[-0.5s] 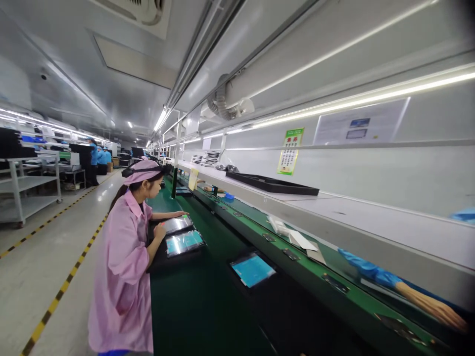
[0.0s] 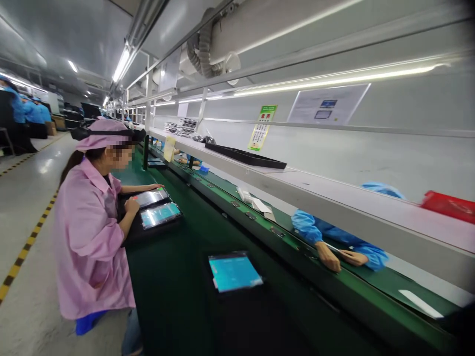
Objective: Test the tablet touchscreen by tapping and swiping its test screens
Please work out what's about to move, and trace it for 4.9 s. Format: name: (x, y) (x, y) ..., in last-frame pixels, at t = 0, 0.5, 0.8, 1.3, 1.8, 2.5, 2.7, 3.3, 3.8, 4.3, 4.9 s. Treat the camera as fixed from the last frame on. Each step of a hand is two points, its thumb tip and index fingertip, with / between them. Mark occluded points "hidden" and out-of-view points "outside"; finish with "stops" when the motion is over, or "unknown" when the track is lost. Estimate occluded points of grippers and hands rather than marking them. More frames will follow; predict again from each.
tablet with black frame and protective film: (235, 273) (231, 336) (229, 334) (230, 335) (230, 334) (227, 329) (228, 332) stops

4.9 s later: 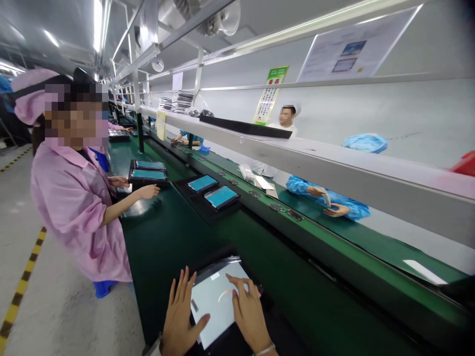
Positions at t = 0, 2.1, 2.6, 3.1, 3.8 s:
tablet with black frame and protective film: (219, 301) (236, 299) (252, 313) (219, 286) (215, 300)
right hand: (238, 292)/(228, 276) (237, 283)/(244, 276) (254, 302)/(258, 286) (237, 294)/(239, 289) (225, 281)/(218, 277)

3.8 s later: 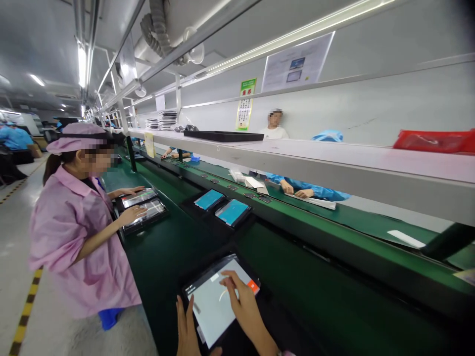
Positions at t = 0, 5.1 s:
tablet with black frame and protective film: (221, 300) (218, 330)
left hand: (215, 342)/(188, 300) (187, 304)/(186, 286)
right hand: (226, 277)/(220, 277) (257, 332)/(240, 318)

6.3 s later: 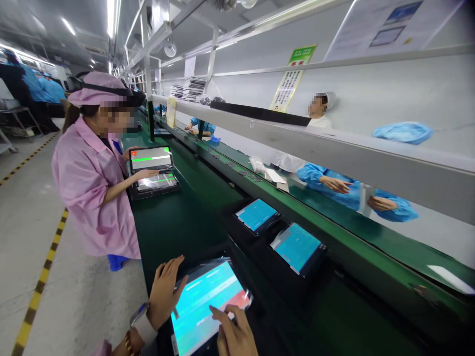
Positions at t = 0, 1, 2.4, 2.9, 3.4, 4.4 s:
right hand: (228, 330)/(210, 309) (213, 326)/(200, 300) (218, 315)/(211, 293) (214, 323)/(201, 305) (223, 312)/(212, 295) (207, 328)/(197, 300)

